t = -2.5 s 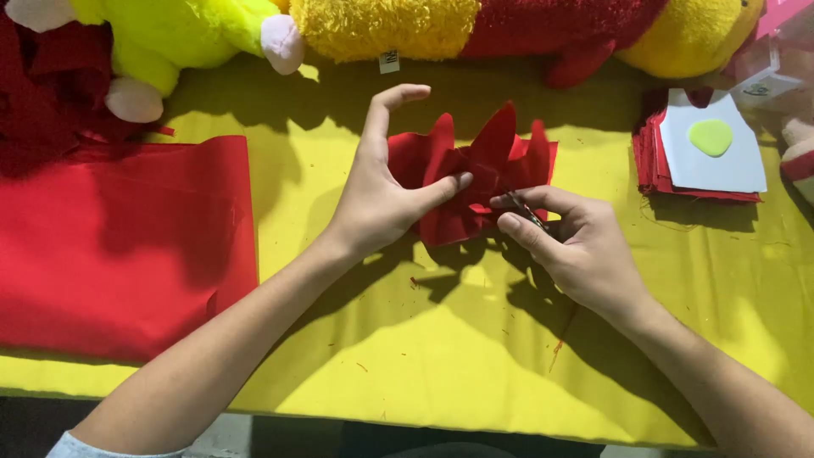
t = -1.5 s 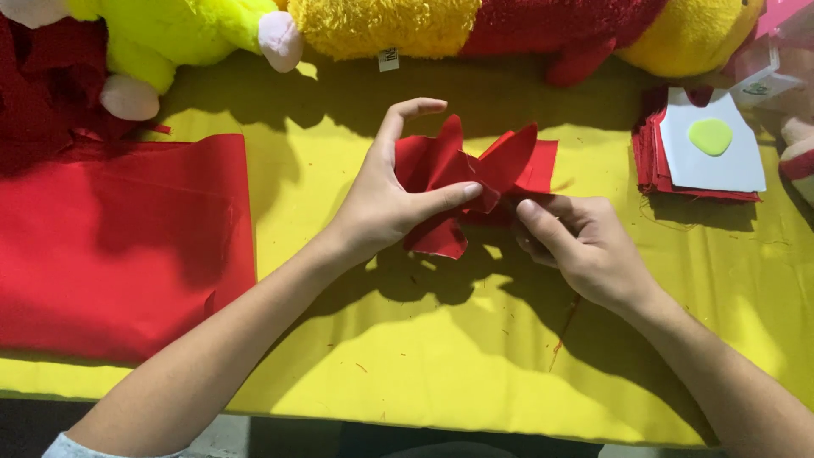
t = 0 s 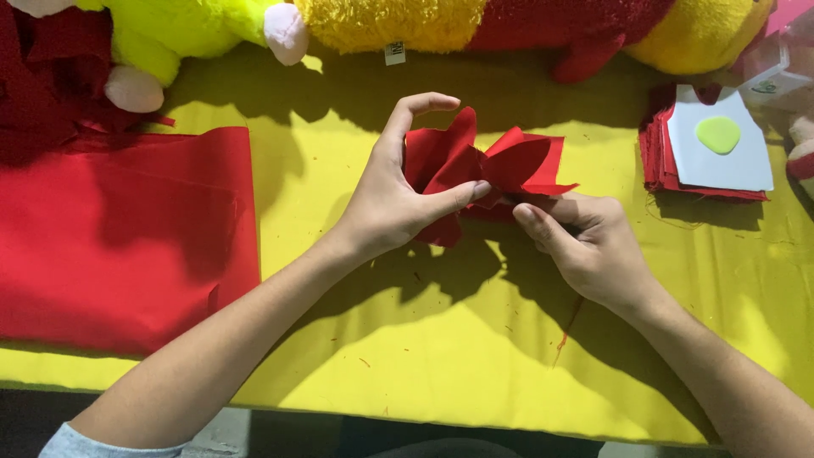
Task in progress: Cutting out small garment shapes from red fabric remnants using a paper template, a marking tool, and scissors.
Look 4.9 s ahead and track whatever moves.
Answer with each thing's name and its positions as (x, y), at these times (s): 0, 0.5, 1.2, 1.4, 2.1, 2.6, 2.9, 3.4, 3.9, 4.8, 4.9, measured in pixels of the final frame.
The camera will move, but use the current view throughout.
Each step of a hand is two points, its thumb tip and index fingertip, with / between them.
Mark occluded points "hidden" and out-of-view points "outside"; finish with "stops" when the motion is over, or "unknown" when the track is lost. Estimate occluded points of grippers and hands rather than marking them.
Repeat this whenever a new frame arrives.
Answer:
red fabric garment cutout: (471, 172) (475, 172) (478, 172) (480, 172) (480, 175) (481, 175) (486, 175) (484, 174) (486, 176) stops
left hand: (489, 189)/(455, 111) (492, 191)/(453, 110) (493, 185)/(457, 122) (493, 187)/(456, 121) (495, 188)/(458, 128) (497, 192)/(459, 133) (492, 200)/(467, 130) (489, 184)/(476, 152) (494, 192)/(477, 147) (496, 192)/(490, 184) (497, 194)/(491, 186)
right hand: (522, 209)/(560, 251) (519, 210)/(560, 252) (518, 209)/(571, 242) (518, 209)/(566, 241) (520, 209)/(535, 245) (517, 210)/(504, 219) (509, 195)/(530, 245) (519, 198)/(525, 241) (513, 194)/(511, 232) (516, 201)/(505, 226) (517, 201)/(498, 213)

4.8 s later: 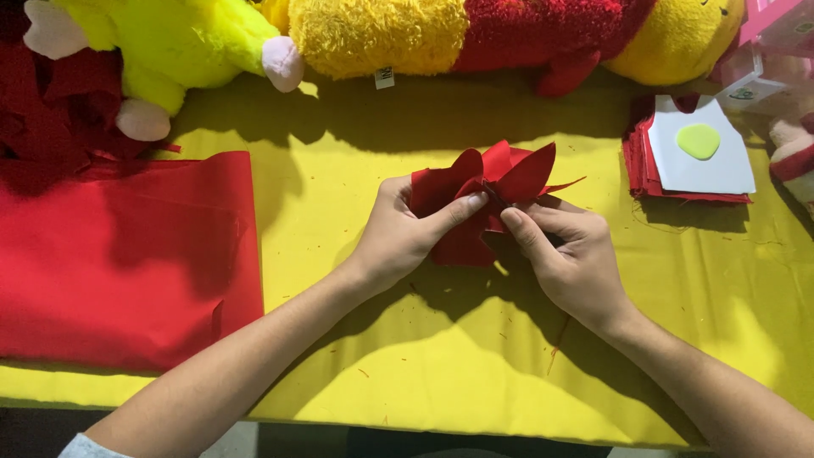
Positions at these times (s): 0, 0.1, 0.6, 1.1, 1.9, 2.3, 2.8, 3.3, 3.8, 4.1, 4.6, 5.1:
red fabric garment cutout: (478, 191) (480, 191) (480, 192) (484, 193) (486, 194) (486, 195) (487, 197) (488, 199) (487, 201) (479, 208) (470, 228) (469, 219)
green-handled thread snips: (506, 206) (505, 206) (503, 207) (504, 209) (507, 210) (505, 210) (505, 209) (506, 209) (506, 208) (511, 204) (538, 215) (536, 210)
left hand: (486, 205)/(480, 198) (486, 207)/(480, 199) (484, 205)/(481, 203) (504, 212)/(502, 208) (489, 209)/(485, 205) (488, 210)/(485, 205) (495, 208)/(493, 207) (497, 211)/(496, 207) (500, 211)/(497, 211) (496, 203)/(491, 196) (488, 216)/(485, 206) (480, 197)/(478, 183)
right hand: (505, 212)/(496, 237) (506, 213)/(489, 225) (505, 214)/(497, 241) (507, 218)/(504, 249) (510, 217)/(509, 256) (505, 218)/(511, 259) (501, 216)/(514, 265) (508, 217)/(523, 265) (509, 219)/(516, 259) (507, 209)/(488, 198) (507, 212)/(509, 193) (505, 209)/(505, 194)

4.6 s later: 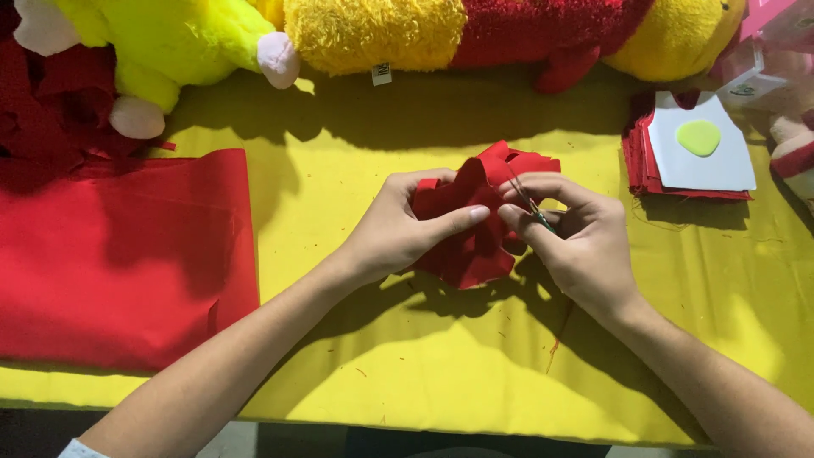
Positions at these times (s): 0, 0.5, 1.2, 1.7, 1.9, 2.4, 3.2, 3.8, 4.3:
red fabric garment cutout: (468, 226) (467, 217) (464, 209) (466, 209) (466, 209) (466, 208) (464, 211) (467, 212) (468, 218)
green-handled thread snips: (537, 212) (534, 207) (523, 215) (519, 215) (520, 215) (519, 216) stops
left hand: (486, 214)/(483, 204) (478, 195)/(476, 181) (490, 216)/(494, 193) (474, 212)/(485, 189) (476, 214)/(488, 191) (484, 210)/(487, 193) (479, 223)/(493, 202) (483, 228)/(498, 213) (480, 216)/(494, 209)
right hand: (506, 210)/(508, 190) (504, 206)/(504, 192) (511, 215)/(500, 189) (511, 218)/(498, 196) (510, 217)/(496, 197) (509, 218)/(496, 204) (506, 218)/(491, 197) (508, 220)/(498, 216) (509, 215)/(493, 202)

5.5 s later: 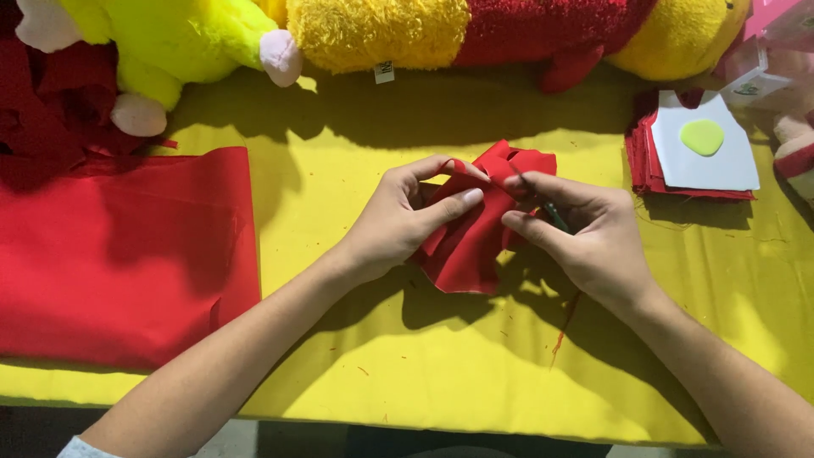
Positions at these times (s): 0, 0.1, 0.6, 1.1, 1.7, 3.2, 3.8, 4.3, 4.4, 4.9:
red fabric garment cutout: (468, 229) (469, 230) (473, 217) (483, 199) (490, 217) stops
green-handled thread snips: (544, 206) (543, 207) (545, 194) (535, 190) (547, 197) (539, 196) (524, 198) stops
left hand: (482, 196)/(488, 174) (482, 187)/(485, 157) (483, 191)/(489, 152) (484, 167)/(488, 131) (486, 186)/(491, 148) (493, 205)/(502, 137) (495, 212)/(508, 144) (497, 218)/(512, 152) stops
right hand: (508, 220)/(514, 176) (508, 219)/(511, 181) (513, 203)/(514, 168) (515, 193)/(514, 159) (529, 207)/(522, 179) (536, 198)/(514, 182) (524, 205)/(500, 183) stops

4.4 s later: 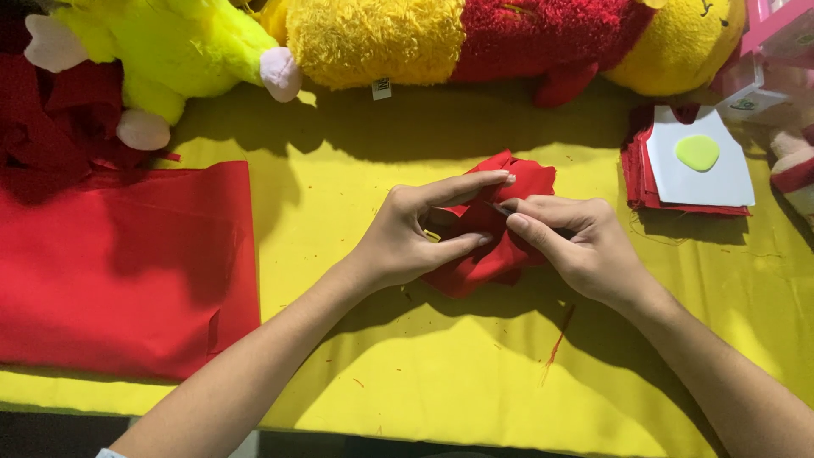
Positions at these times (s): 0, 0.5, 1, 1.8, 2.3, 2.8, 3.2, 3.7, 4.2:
red fabric garment cutout: (481, 237) (479, 238) (479, 239) (485, 239) (484, 242) (481, 233) (484, 230) (528, 204) (519, 193)
green-handled thread snips: (516, 215) (516, 214) (516, 215) (513, 212) (506, 218) (527, 202) (541, 210) (616, 155) (596, 168)
left hand: (489, 235)/(503, 171) (487, 236)/(500, 172) (487, 232)/(501, 164) (490, 236)/(500, 148) (490, 250)/(505, 157) (485, 232)/(459, 105) (482, 218)/(464, 120) (461, 194)/(469, 186) (426, 145)/(438, 142)
right hand: (515, 220)/(492, 200) (513, 219)/(488, 200) (513, 223)/(488, 213) (512, 221)/(491, 203) (508, 224)/(483, 210) (526, 206)/(515, 188) (522, 219)/(520, 182) (589, 163)/(584, 157) (572, 172)/(568, 163)

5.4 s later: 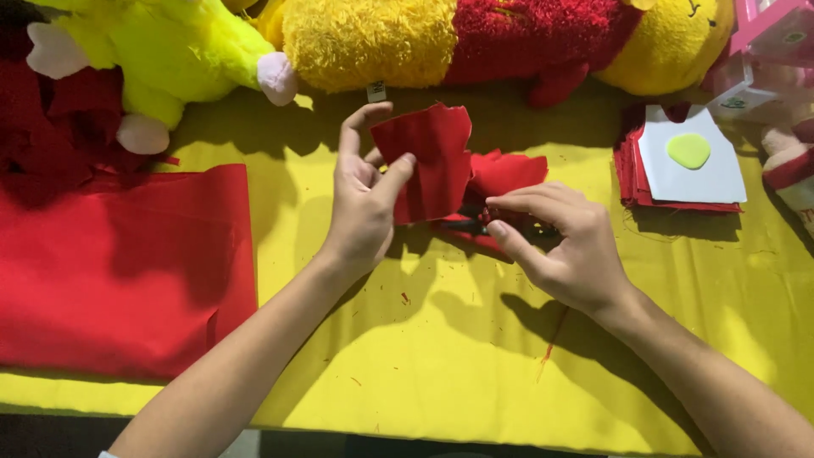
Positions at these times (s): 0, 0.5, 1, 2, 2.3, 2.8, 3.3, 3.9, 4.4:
red fabric garment cutout: (426, 163) (518, 196) (612, 208) (673, 200) (673, 200) (584, 190) (709, 148) (728, 155) (709, 156)
white paper garment template: (691, 162) (691, 162) (691, 156) (695, 145) (513, 220) (427, 244) (415, 241) stops
yellow-green tailor's chalk: (688, 150) (688, 150) (713, 158) (728, 122) (534, 207) (435, 234) stops
left hand: (409, 158)/(386, 112) (488, 214)/(472, 207) (555, 198)/(558, 134) (685, 154)/(630, 94) (533, 206)/(510, 190) (450, 233)/(431, 172) (673, 133)/(660, 111) (664, 149)/(665, 115) (664, 164)/(658, 137)
right hand: (490, 224)/(491, 203) (539, 187)/(541, 202) (680, 143)/(684, 147) (731, 133)/(769, 108) (540, 243)/(571, 198) (558, 232)/(554, 215) (747, 152)/(739, 110) (721, 123)/(738, 110) (716, 130)/(719, 120)

